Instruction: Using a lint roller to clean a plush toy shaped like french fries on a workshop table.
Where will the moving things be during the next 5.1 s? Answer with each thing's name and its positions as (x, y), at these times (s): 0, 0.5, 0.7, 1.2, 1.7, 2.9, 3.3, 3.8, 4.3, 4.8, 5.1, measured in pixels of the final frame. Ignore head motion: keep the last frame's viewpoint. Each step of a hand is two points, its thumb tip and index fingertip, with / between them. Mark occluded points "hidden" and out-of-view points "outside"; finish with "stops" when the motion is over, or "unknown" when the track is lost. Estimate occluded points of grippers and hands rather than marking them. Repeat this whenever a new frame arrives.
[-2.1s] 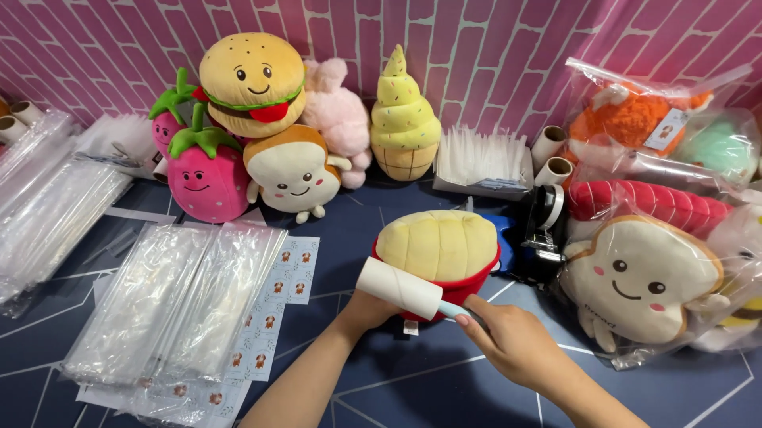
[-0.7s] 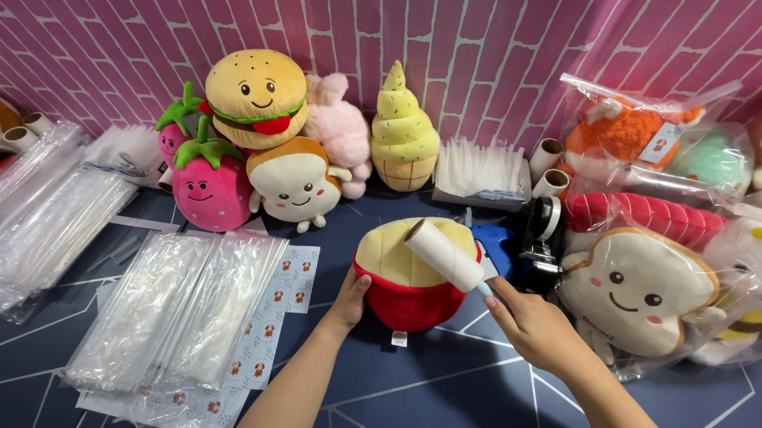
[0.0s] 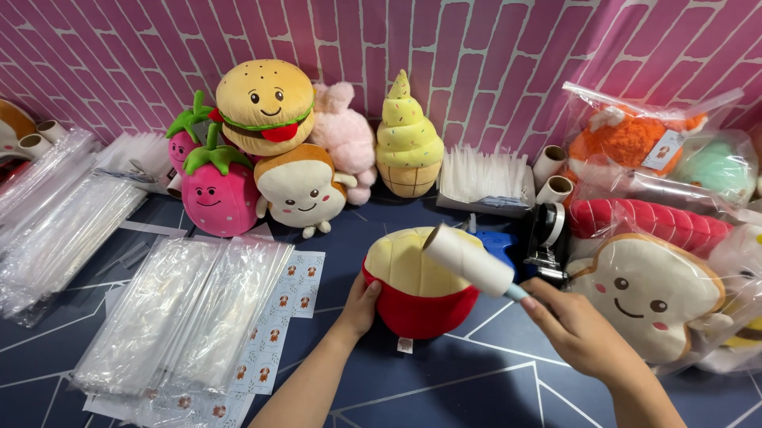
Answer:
french fries plush toy: (425, 282) (426, 279) (429, 279) (429, 277) (433, 278) (429, 267) (417, 266) (402, 251) (397, 250) (389, 258) (391, 252)
lint roller with light blue handle: (470, 260) (466, 246) (446, 264) (466, 247) (453, 253) (428, 290) (469, 245) (465, 263) (404, 322) (442, 283) (402, 331)
left hand: (378, 281)/(392, 253) (386, 284)/(399, 253) (411, 313)/(407, 267) (416, 305)/(409, 259) (422, 308)/(404, 256) (409, 291)/(397, 251) (399, 281)/(388, 251) (375, 269)/(375, 241) (351, 256)/(373, 244) (349, 263)/(369, 240) (351, 262)/(369, 238)
right hand: (523, 301)/(534, 318) (507, 291)/(519, 306) (488, 304)/(498, 318) (508, 295)/(497, 292) (495, 294)/(504, 308) (485, 319)/(472, 301) (506, 289)/(500, 272) (501, 305)/(499, 287) (460, 338)/(447, 323) (479, 324)/(475, 306) (457, 345)/(445, 332)

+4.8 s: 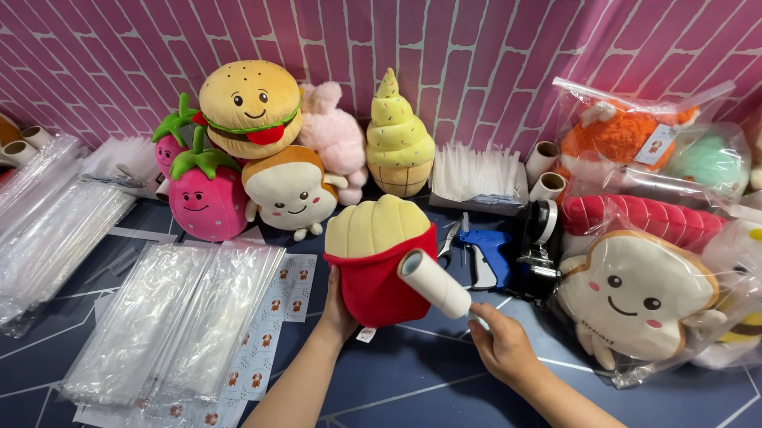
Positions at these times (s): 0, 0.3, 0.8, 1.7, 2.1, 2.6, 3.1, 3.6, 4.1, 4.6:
french fries plush toy: (381, 260) (382, 254) (385, 253) (393, 248) (397, 249) (398, 247) (394, 247) (390, 245) (378, 249) (404, 274)
lint roller with light blue handle: (436, 284) (396, 334) (427, 285) (414, 316) (440, 278) (426, 308) (403, 323) (434, 285) (460, 297) (416, 311)
left hand: (340, 267)/(360, 243) (341, 266)/(360, 241) (354, 272)/(351, 242) (348, 263)/(353, 240) (369, 272)/(361, 240) (370, 274)/(364, 247) (365, 274)/(362, 243) (359, 267)/(367, 244) (345, 277)/(328, 243) (357, 274)/(362, 245)
right hand: (474, 325)/(469, 307) (451, 347)/(439, 334) (469, 323)/(462, 304) (459, 331)/(456, 319) (477, 311)/(475, 296) (468, 328)/(467, 313) (447, 336)/(446, 321) (470, 316)/(465, 301) (490, 323)/(485, 316) (459, 331)/(456, 321)

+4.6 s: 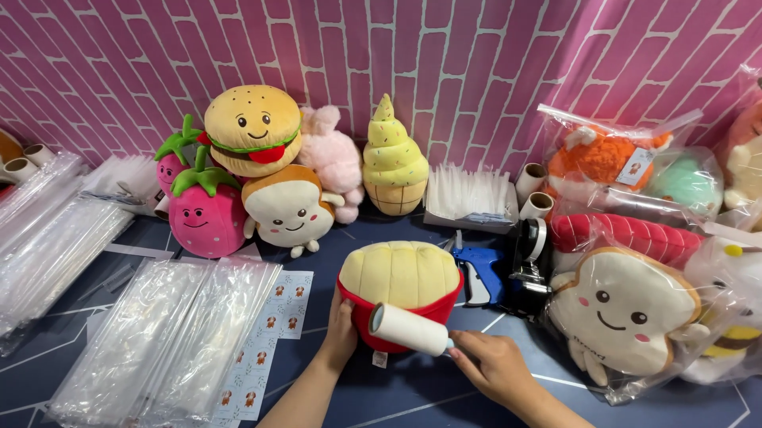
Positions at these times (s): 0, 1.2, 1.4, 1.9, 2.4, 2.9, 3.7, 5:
french fries plush toy: (399, 292) (383, 277) (387, 279) (390, 280) (415, 284) (408, 283) (395, 285) (388, 302)
lint roller with light blue handle: (411, 329) (414, 339) (416, 322) (404, 344) (426, 342) (433, 338) (464, 283) (428, 344)
left hand: (352, 292)/(358, 263) (330, 277)/(339, 257) (338, 279)/(342, 260) (341, 279)/(343, 261) (376, 304)/(369, 265) (363, 285)/(371, 268) (345, 278)/(369, 263) (342, 288)/(374, 267)
right hand: (453, 350)/(449, 340) (454, 359)/(452, 343) (454, 350)/(462, 350) (447, 362)/(458, 357) (467, 355)/(484, 359) (476, 350)/(479, 353) (492, 318)/(488, 334) (460, 363)/(469, 365)

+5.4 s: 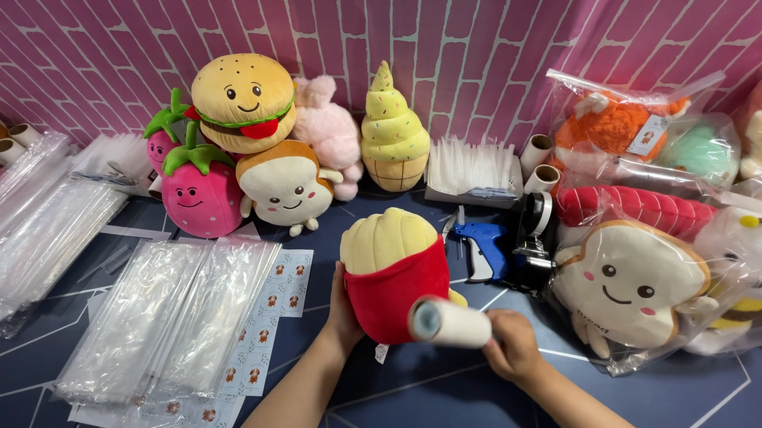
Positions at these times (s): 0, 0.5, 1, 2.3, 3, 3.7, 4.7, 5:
french fries plush toy: (395, 276) (392, 271) (379, 263) (412, 281) (435, 277) (440, 282) (423, 270) (437, 274)
lint roller with light blue handle: (451, 325) (404, 354) (498, 268) (478, 264) (488, 231) (463, 256) (451, 262) (399, 318)
left hand: (339, 261)/(380, 246) (337, 263)/(376, 246) (349, 287)/(325, 243) (413, 316)/(387, 261) (428, 302)/(403, 252) (430, 322)/(402, 256) (415, 306)/(396, 249) (425, 311)/(407, 257)
right hand: (484, 340)/(483, 334) (450, 356)/(459, 349) (517, 300)/(511, 309) (509, 289)/(514, 302) (544, 280)/(540, 260) (516, 309)/(509, 287) (484, 323)/(484, 298) (452, 359)/(443, 340)

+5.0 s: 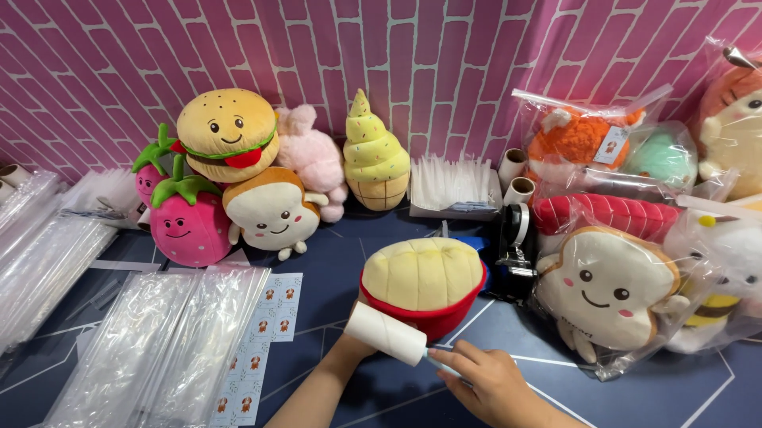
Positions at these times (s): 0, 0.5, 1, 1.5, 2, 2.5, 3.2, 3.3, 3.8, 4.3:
french fries plush toy: (423, 287) (423, 283) (407, 281) (414, 281) (411, 282) (416, 286) (419, 289) (418, 289) (423, 291) (425, 295)
lint roller with light blue handle: (387, 333) (395, 315) (479, 251) (407, 309) (457, 254) (441, 270) (431, 280) (418, 296) (424, 278) (422, 306)
left hand: (413, 324)/(393, 272) (416, 322)/(397, 265) (396, 308)/(382, 260) (408, 314)/(390, 255) (407, 312)/(379, 255) (408, 318)/(382, 262) (414, 326)/(396, 274) (413, 326)/(400, 271) (412, 326)/(399, 270) (413, 331)/(407, 276)
right hand: (442, 371)/(431, 352) (446, 357)/(434, 336) (499, 311)/(504, 290) (454, 349)/(445, 330) (488, 305)/(487, 283) (479, 322)/(475, 299) (473, 338)/(466, 311) (462, 351)/(455, 323) (474, 326)/(464, 301) (490, 347)/(466, 322)

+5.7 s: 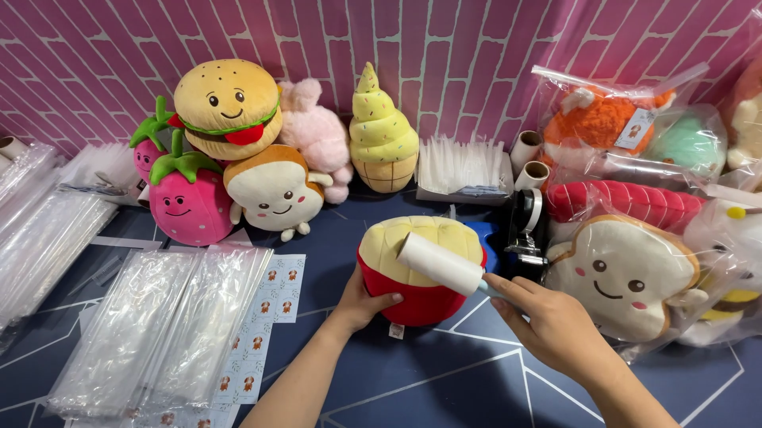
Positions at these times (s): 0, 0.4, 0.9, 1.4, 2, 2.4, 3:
lint roller with light blue handle: (442, 264) (438, 282) (462, 236) (406, 291) (443, 245) (409, 291) (407, 288)
left hand: (401, 295)/(383, 246) (402, 298)/(389, 249) (407, 299)/(387, 245) (411, 296)/(391, 242) (418, 302)/(392, 247) (411, 300)/(395, 251) (424, 305)/(392, 245)
right hand: (498, 304)/(486, 275) (495, 319)/(482, 290) (505, 293)/(504, 267) (458, 327)/(448, 298) (484, 301)/(481, 273) (463, 331)/(456, 302) (465, 335)/(447, 308)

